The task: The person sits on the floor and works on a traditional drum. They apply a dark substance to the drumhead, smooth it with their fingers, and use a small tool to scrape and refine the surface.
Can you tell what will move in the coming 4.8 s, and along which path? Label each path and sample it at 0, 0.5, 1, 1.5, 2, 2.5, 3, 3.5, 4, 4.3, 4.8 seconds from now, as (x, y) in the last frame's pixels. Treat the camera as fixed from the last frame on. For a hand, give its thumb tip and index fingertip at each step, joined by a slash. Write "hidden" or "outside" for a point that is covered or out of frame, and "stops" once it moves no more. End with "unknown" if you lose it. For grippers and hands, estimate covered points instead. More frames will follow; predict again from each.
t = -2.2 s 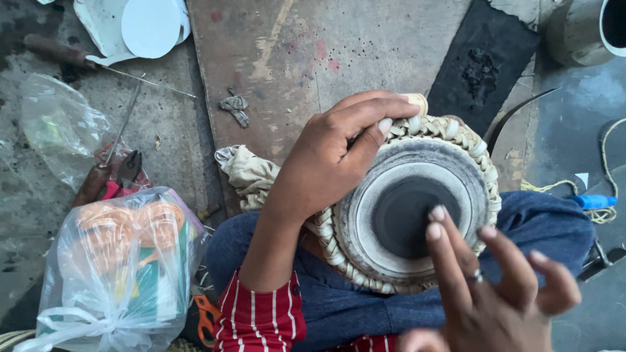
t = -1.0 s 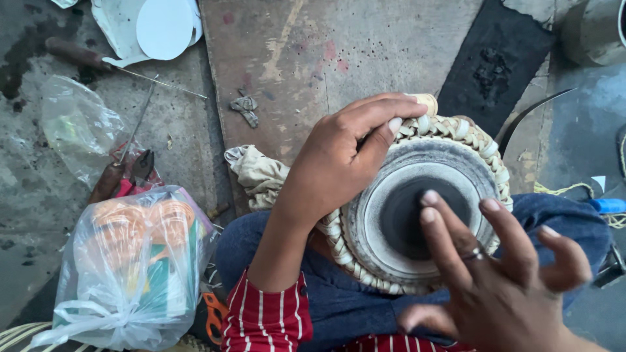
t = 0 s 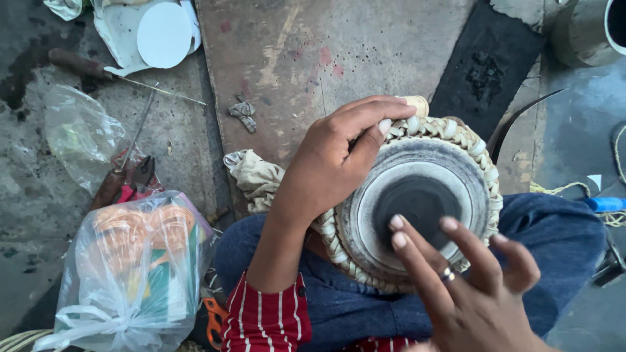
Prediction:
tabla drum with braided rim: (413, 206) (414, 206) (428, 216) stops
left hand: (382, 127)/(407, 108) (383, 126)/(407, 107) (427, 166)/(427, 106) (403, 145)/(436, 122) (400, 145)/(432, 125) (397, 150)/(431, 128) (398, 146)/(430, 125) (398, 147)/(431, 126) stops
right hand: (405, 310)/(414, 231) (427, 324)/(450, 226) (492, 186)/(555, 106) (435, 331)/(433, 241) (426, 296)/(447, 226) (410, 318)/(446, 231) (394, 328)/(436, 229) (397, 343)/(424, 239) (424, 281)/(427, 247) (399, 337)/(425, 242) (415, 323)/(429, 242)

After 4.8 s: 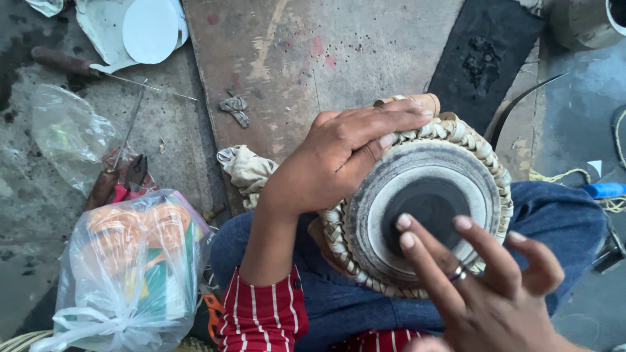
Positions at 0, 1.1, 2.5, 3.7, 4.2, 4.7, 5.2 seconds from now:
tabla drum with braided rim: (423, 207) (418, 203) (420, 192) stops
left hand: (390, 143)/(427, 120) (378, 144)/(396, 92) (409, 139)/(413, 94) stops
right hand: (412, 318)/(425, 235) (496, 301)/(535, 207) (430, 283)/(448, 210) (424, 285)/(457, 207) (413, 305)/(441, 204) (416, 318)/(432, 217) (428, 281)/(428, 214)

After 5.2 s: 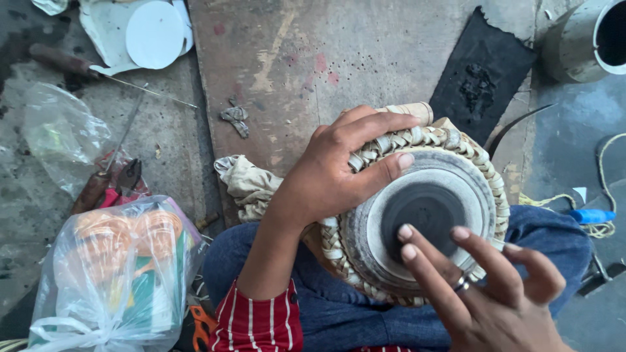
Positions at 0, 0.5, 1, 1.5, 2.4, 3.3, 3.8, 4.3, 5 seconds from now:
left hand: (411, 161)/(415, 122) (411, 163)/(415, 123) (409, 163)/(414, 122) (406, 163)/(411, 124) (377, 148)/(332, 151) (402, 153)/(405, 123) (409, 155)/(410, 125) (392, 143)/(407, 125) (390, 143)/(404, 126)
right hand: (421, 305)/(423, 237) (438, 271)/(440, 238) (424, 300)/(448, 235) (400, 325)/(430, 229) (479, 177)/(519, 111) (404, 331)/(410, 241) (433, 285)/(440, 235) (406, 321)/(436, 230) (408, 317)/(440, 232)

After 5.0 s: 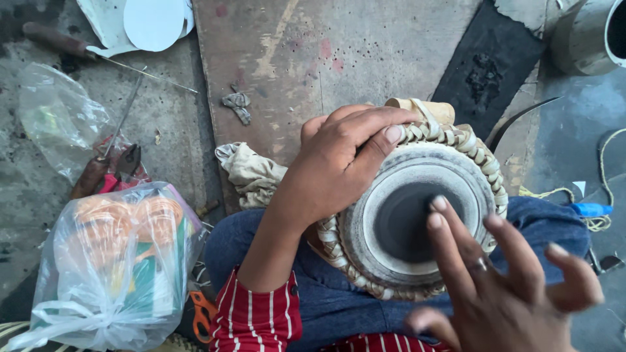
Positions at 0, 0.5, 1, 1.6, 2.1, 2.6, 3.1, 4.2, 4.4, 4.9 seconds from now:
right hand: (407, 307)/(442, 224) (390, 323)/(419, 230) (396, 319)/(414, 227) (419, 293)/(420, 239) (425, 277)/(439, 230) (386, 319)/(423, 223) (408, 287)/(411, 236) (393, 312)/(426, 219) (409, 295)/(424, 233) (409, 333)/(452, 241)

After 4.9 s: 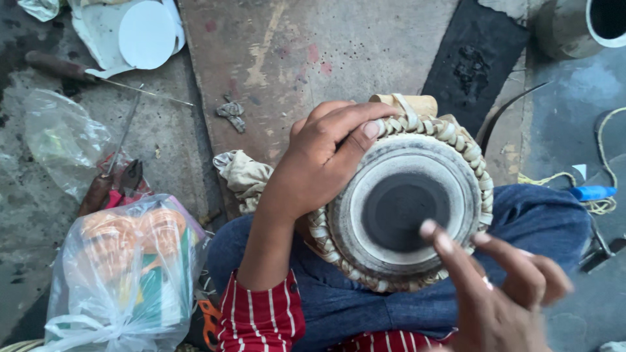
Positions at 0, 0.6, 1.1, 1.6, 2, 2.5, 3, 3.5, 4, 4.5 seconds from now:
left hand: (377, 128)/(390, 109) (348, 142)/(343, 123) (378, 129)/(371, 104) (375, 125)/(388, 102) (373, 127)/(389, 100) (373, 121)/(387, 102) stops
right hand: (407, 326)/(445, 232) (484, 164)/(575, 133) (456, 246)/(499, 194) (411, 310)/(408, 229) (398, 286)/(409, 206) (417, 290)/(424, 217) (391, 293)/(417, 204) (387, 318)/(407, 216) (400, 292)/(429, 201) (415, 331)/(432, 233)

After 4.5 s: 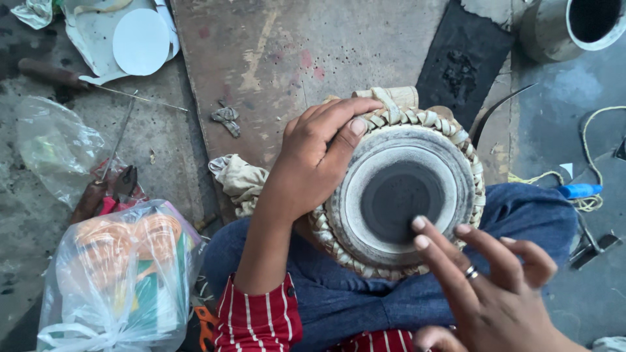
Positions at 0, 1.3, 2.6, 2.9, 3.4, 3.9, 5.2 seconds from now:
curved metal scraper blade: (493, 109) (493, 109) (541, 191) (433, 320) (550, 314) (547, 292) (536, 287)
left hand: (362, 122)/(376, 103) (367, 122)/(379, 102) (516, 306)/(500, 246) (474, 250)/(473, 245) (480, 282)/(473, 283) (465, 281)/(464, 282) (448, 275)/(447, 276)
right hand: (411, 329)/(425, 231) (419, 318)/(416, 228) (488, 245)/(496, 250) (485, 326)/(479, 307) outside outside outside

